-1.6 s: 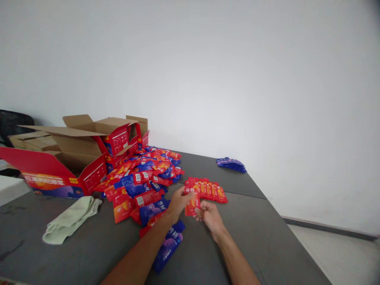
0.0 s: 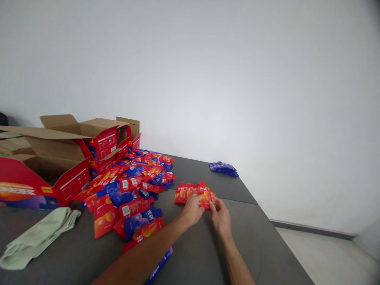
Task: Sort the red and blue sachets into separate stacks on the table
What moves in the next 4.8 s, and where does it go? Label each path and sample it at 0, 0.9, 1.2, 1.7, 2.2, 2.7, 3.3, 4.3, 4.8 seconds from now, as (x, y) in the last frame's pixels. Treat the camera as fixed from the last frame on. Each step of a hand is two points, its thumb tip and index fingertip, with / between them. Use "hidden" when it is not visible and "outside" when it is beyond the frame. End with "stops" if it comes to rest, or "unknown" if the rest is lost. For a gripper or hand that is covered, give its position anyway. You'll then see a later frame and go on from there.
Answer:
red sachet: (144, 233) (144, 233) (144, 233) (144, 233) (146, 243) (170, 218) (181, 212) (183, 215) (189, 218)
right hand: (211, 202)/(211, 198) (214, 209)/(213, 200) (208, 210)/(207, 200) (177, 220)/(174, 221) (161, 230)/(162, 229) (181, 211)/(184, 214) (193, 204)/(193, 203) (188, 211)/(188, 211) (195, 204)/(192, 207)

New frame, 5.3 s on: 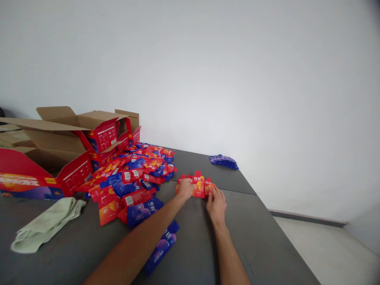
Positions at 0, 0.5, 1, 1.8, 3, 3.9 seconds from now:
red sachet: (153, 179) (153, 179) (153, 179) (153, 179) (153, 182) (185, 197)
right hand: (212, 194)/(211, 187) (211, 196)/(209, 190) (211, 196)/(210, 190) (201, 194)/(198, 186) (175, 193)/(171, 188) (196, 186)/(193, 188)

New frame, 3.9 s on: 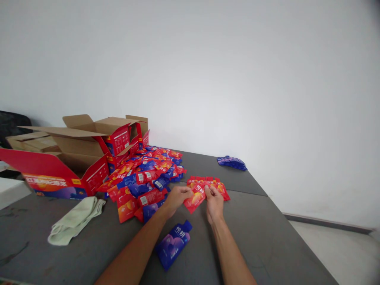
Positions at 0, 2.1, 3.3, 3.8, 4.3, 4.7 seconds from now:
red sachet: (197, 197) (207, 186) (204, 187) (204, 187) (204, 187) hidden
red sachet: (151, 198) (151, 198) (151, 198) (154, 202) (177, 189) (180, 206)
left hand: (193, 195)/(194, 196) (204, 188)/(205, 187) (167, 196)/(168, 192) (164, 198)/(165, 190) (173, 189)/(178, 183) (181, 192)/(181, 195)
right hand: (207, 187)/(204, 189) (211, 196)/(214, 189) (185, 198)/(182, 193) (178, 207)/(173, 201) (180, 197)/(179, 192) (184, 197)/(185, 204)

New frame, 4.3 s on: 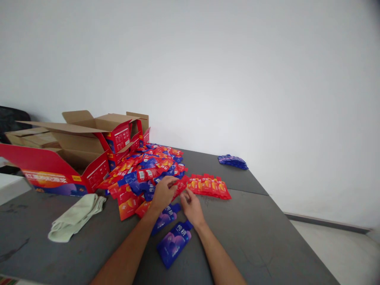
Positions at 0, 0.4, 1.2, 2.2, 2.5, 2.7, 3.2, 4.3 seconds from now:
red sachet: (179, 187) (181, 204) (186, 192) (193, 181) (200, 180) (201, 181) (202, 182) (198, 183)
left hand: (175, 187)/(180, 181) (183, 190)/(183, 193) (184, 189)/(182, 187) (193, 191)/(194, 179) unknown
right hand: (182, 195)/(181, 190) (186, 195)/(187, 202) (184, 198)/(183, 201) (199, 193)/(197, 188) (205, 192)/(204, 185) (204, 195)/(204, 185) (204, 200)/(204, 187) (170, 180)/(169, 173)

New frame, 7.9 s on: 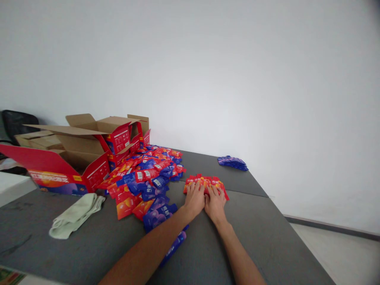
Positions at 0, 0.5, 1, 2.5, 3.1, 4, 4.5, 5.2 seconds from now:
red sachet: hidden hidden hidden (189, 189) (193, 192) (191, 198) (191, 203) (211, 185)
left hand: (204, 194)/(205, 187) (173, 190)/(174, 182) (143, 177)/(143, 168) (187, 214)/(188, 212) (182, 193)/(185, 190) (182, 193)/(185, 188) (180, 190)/(179, 192) (207, 191)/(209, 183)
right hand: (208, 196)/(207, 187) (179, 191)/(176, 185) (151, 183)/(152, 173) (195, 192)/(195, 188) (201, 194)/(202, 192) (200, 196)/(201, 202) (199, 199)/(200, 204) (216, 192)/(217, 188)

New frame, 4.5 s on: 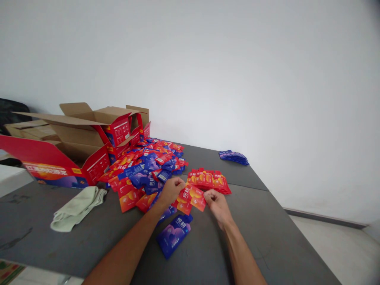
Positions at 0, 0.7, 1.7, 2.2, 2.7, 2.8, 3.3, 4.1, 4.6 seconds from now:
red sachet: (197, 197) (216, 180) (213, 179) stops
red sachet: (183, 205) hidden hidden (185, 203) (192, 197) (193, 198) (195, 195) (193, 190) (201, 179)
left hand: (185, 184)/(184, 186) (211, 185)/(213, 177) (203, 189)/(205, 192) (175, 197)/(183, 192) (183, 191)/(185, 189) (183, 192)/(185, 191) (187, 188)/(184, 187) (189, 183)/(183, 189) (201, 188)/(199, 183)
right hand: (204, 194)/(205, 198) (221, 186)/(221, 182) (216, 187)/(214, 182) (185, 211)/(186, 198) (196, 200)/(197, 203) (197, 201)/(199, 204) (203, 194)/(203, 203) (200, 193)/(198, 198) (205, 189)/(202, 186)

